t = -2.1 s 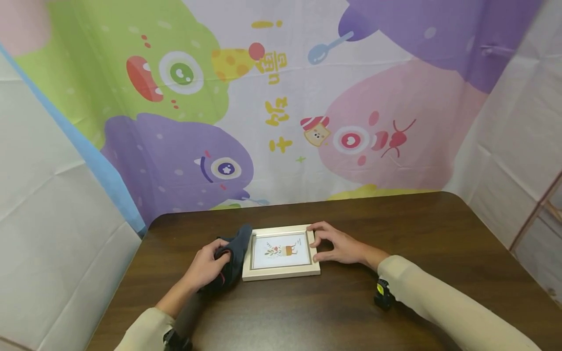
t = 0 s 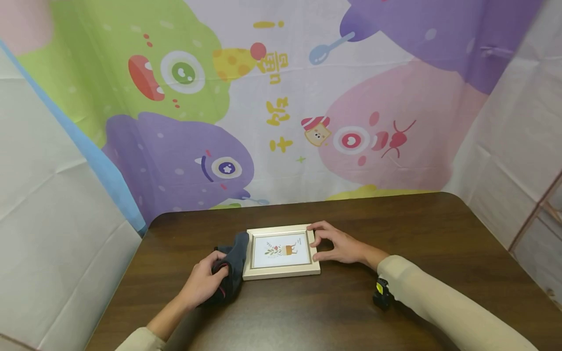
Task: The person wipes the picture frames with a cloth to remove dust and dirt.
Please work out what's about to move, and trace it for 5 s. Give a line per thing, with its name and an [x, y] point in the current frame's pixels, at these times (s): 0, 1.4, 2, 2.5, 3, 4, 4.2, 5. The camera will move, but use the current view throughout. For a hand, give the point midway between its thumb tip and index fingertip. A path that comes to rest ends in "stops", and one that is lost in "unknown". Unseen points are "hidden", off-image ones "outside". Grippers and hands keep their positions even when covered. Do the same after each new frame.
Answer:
dark gray cleaning cloth: [231, 268] [233, 248] [231, 240] [220, 242] [229, 263] [259, 269] [264, 270] [291, 267]
left hand: [231, 261] [237, 235] [229, 231] [215, 235] [224, 258] [251, 280] [256, 282] [284, 282]

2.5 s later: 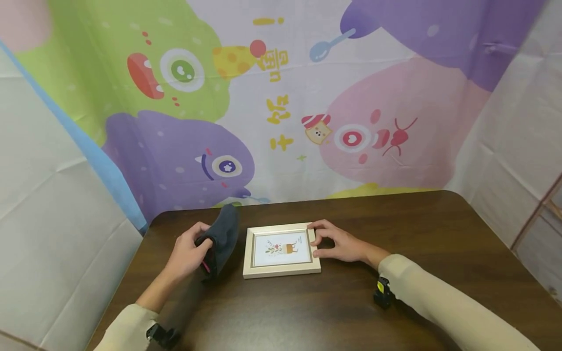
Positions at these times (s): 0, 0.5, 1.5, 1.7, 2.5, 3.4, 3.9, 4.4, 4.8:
dark gray cleaning cloth: [220, 241] [230, 261] [259, 267] [264, 268] [291, 266] [299, 266] [283, 267] [259, 269] [257, 268]
left hand: [215, 234] [224, 256] [251, 279] [256, 280] [285, 281] [294, 278] [277, 278] [249, 277] [245, 278]

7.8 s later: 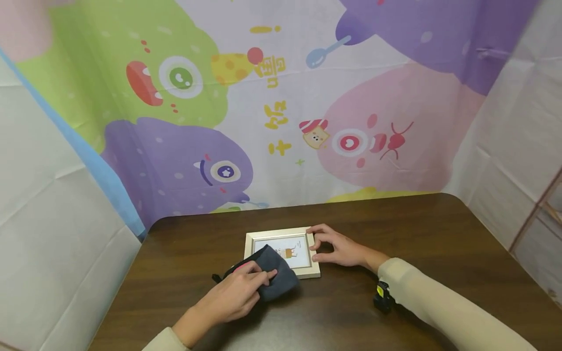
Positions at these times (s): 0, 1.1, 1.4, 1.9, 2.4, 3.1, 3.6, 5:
dark gray cleaning cloth: [267, 273] [255, 280] [254, 292] [254, 293] [256, 291] [276, 289] [296, 287] [269, 290]
left hand: [261, 282] [245, 291] [251, 292] [249, 275] [252, 275] [271, 272] [288, 270] [257, 274]

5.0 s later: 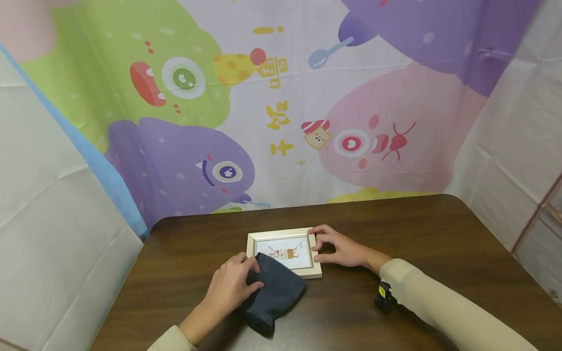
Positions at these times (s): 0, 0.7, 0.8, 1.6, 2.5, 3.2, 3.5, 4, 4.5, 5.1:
dark gray cleaning cloth: [270, 291] [268, 290] [271, 291] [303, 288] [310, 288] [288, 291] [270, 291] [264, 291] [261, 292] [245, 269]
left hand: [258, 275] [257, 274] [260, 274] [291, 271] [296, 273] [273, 275] [255, 277] [249, 276] [247, 275] [232, 252]

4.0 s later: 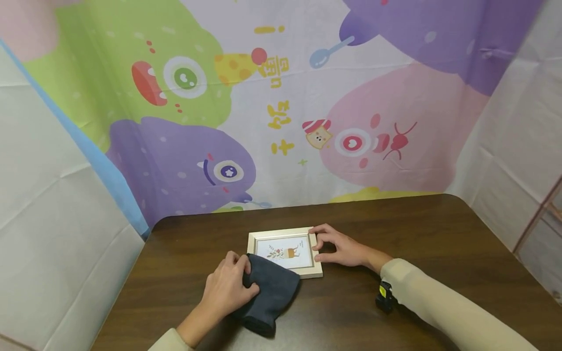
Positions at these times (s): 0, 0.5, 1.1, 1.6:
dark gray cleaning cloth: [265, 291] [262, 292] [246, 268] [213, 248]
left hand: [250, 275] [248, 274] [232, 251] [201, 233]

